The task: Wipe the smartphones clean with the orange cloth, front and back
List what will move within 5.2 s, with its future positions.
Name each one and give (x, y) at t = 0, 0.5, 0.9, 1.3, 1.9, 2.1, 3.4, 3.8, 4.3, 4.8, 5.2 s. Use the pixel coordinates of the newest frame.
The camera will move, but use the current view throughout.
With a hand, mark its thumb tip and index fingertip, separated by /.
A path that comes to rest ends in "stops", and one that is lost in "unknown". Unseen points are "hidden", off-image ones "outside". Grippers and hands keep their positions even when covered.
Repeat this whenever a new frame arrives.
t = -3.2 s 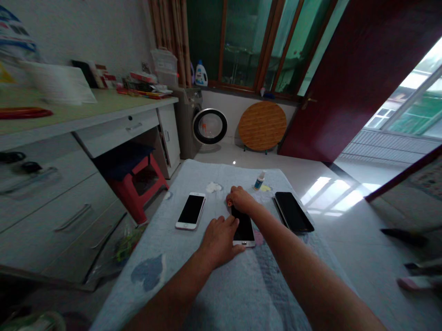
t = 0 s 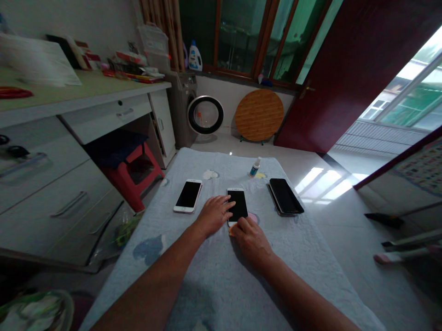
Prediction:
orange cloth: (231, 233) (236, 230) (236, 231) (228, 230) (247, 216) (240, 219) (241, 227) (230, 191) (226, 207) hidden hidden
left hand: (231, 214)/(236, 203) (230, 214)/(235, 203) (231, 214)/(235, 203) (230, 214)/(235, 203) (230, 214)/(235, 203) (231, 214)/(235, 203) (230, 212)/(235, 203) (235, 231)/(227, 187) stops
right hand: (232, 233)/(233, 235) (239, 235)/(236, 234) (238, 234)/(235, 237) (230, 233)/(227, 235) (252, 219)/(246, 218) (243, 218)/(238, 219) (243, 226)/(238, 230) (234, 193)/(229, 193) (228, 211)/(223, 211) (228, 220)/(224, 220) (227, 206)/(223, 206)

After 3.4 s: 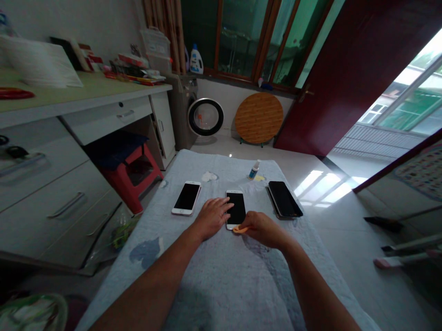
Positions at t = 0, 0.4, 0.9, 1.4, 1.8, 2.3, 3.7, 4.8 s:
orange cloth: (240, 230) (229, 194) (225, 209) hidden hidden hidden (226, 222) (237, 218)
left hand: (228, 215)/(234, 206) (234, 234)/(226, 189) (233, 232)/(224, 189) (233, 234)/(227, 190) (234, 235)/(226, 189) (232, 234)/(225, 188) (231, 229)/(225, 191) (235, 237)/(234, 204)
right hand: (241, 229)/(236, 233) (233, 195)/(227, 195) (226, 213)/(222, 213) (227, 223)/(223, 223) (226, 208)/(221, 208) (227, 228)/(225, 231) (228, 223)/(223, 225) (245, 220)/(233, 219)

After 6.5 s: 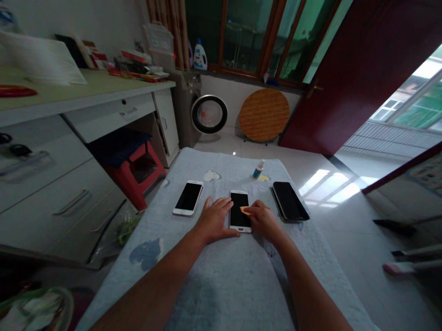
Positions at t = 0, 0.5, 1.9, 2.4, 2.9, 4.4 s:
orange cloth: (246, 211) (250, 222) (248, 235) (243, 234) (227, 233) (249, 205)
left hand: (240, 237)/(236, 205) (240, 236)/(236, 205) (234, 229)/(234, 204) (232, 218)/(234, 204) (230, 218)/(233, 204) (237, 234)/(235, 205)
right hand: (250, 214)/(241, 211) (251, 222)/(250, 224) (250, 235)/(249, 244) (246, 234)/(244, 244) (230, 232)/(222, 236) (251, 206)/(246, 212)

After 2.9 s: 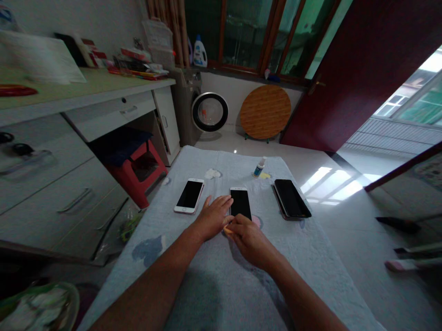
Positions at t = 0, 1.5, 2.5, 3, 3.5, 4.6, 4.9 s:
orange cloth: (228, 230) (250, 202) (227, 190) (247, 195) (254, 212) (247, 221) (245, 221)
left hand: (231, 215)/(234, 202) (238, 231)/(236, 202) (238, 231)/(237, 206) (239, 231)/(237, 208) (240, 231)/(237, 206) (240, 222)/(241, 197) (244, 232)/(238, 192)
right hand: (231, 230)/(223, 233) (252, 204)/(247, 209) (229, 189)/(228, 190) (250, 194)/(244, 196) (256, 207)/(250, 209) (245, 212)/(236, 204) (243, 212)/(235, 209)

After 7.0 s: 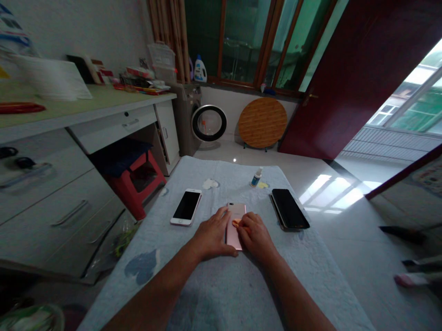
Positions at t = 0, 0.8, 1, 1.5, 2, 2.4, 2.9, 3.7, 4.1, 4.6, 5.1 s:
orange cloth: (236, 223) (228, 229) (232, 218) (236, 219) (240, 220) (226, 226) (221, 245) (220, 249) (237, 250) stops
left hand: (235, 257)/(234, 215) (233, 257)/(233, 216) (233, 256)/(234, 211) (232, 254)/(233, 204) (229, 257)/(233, 212) (219, 236)/(232, 211) (230, 230)/(234, 218) (229, 230)/(234, 220) (230, 233)/(234, 220) (229, 230)/(234, 220) (231, 233)/(234, 221)
right hand: (241, 228)/(240, 231) (231, 229)/(227, 232) (236, 220)/(233, 220) (227, 232)/(223, 231) (244, 224)/(239, 223) (229, 228)/(226, 231) (224, 247)/(220, 248) (225, 252)/(221, 252) (242, 253)/(238, 258) (224, 246)/(222, 251) (240, 245)/(239, 250)

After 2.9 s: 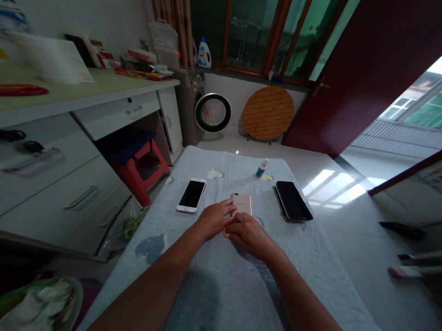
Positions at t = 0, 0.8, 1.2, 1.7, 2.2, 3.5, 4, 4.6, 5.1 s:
orange cloth: (226, 233) (224, 235) (241, 238) (241, 237) (242, 237) (248, 226) (240, 237) (255, 232) (254, 219)
left hand: (234, 218)/(238, 208) (233, 219)/(238, 209) (234, 221)/(238, 210) (233, 219)/(238, 210) (235, 222)/(238, 211) (237, 237)/(238, 207) (238, 241)/(239, 208) stops
right hand: (228, 234)/(225, 235) (230, 239)/(226, 238) (246, 240)/(242, 245) (228, 234)/(227, 237) (243, 233)/(243, 237) (249, 225)/(248, 228) (241, 238)/(237, 240) (254, 230)/(251, 230) (253, 222)/(252, 219)

